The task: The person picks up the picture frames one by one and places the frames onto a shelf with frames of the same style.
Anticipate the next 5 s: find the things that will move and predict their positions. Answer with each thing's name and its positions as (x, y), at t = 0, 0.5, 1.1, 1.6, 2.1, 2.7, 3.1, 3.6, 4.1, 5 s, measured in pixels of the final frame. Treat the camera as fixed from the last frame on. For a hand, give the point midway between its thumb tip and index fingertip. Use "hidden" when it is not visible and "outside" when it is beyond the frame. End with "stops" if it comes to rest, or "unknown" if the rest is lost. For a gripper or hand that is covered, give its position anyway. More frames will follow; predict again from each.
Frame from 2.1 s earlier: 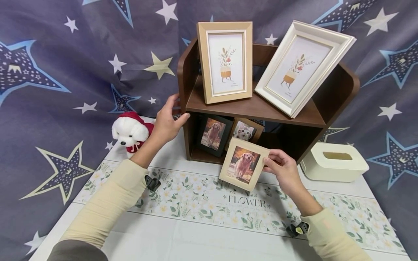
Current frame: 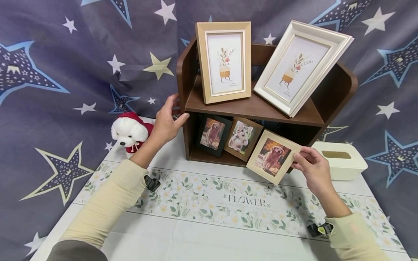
small beige picture frame with dog photo: (273, 157) (278, 157) (278, 155) (274, 153) (272, 151) (270, 149) (269, 148) (268, 148) (266, 145) (266, 144)
right hand: (290, 152) (295, 152) (293, 152) (288, 150) (285, 148) (283, 145) (282, 144) (280, 143) (280, 139) (281, 135)

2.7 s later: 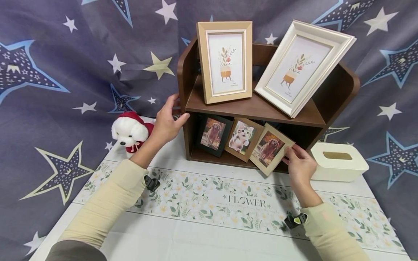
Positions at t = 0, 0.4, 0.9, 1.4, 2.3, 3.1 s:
right hand: (284, 146) (283, 145) (281, 144) (281, 140) (282, 135) (281, 135)

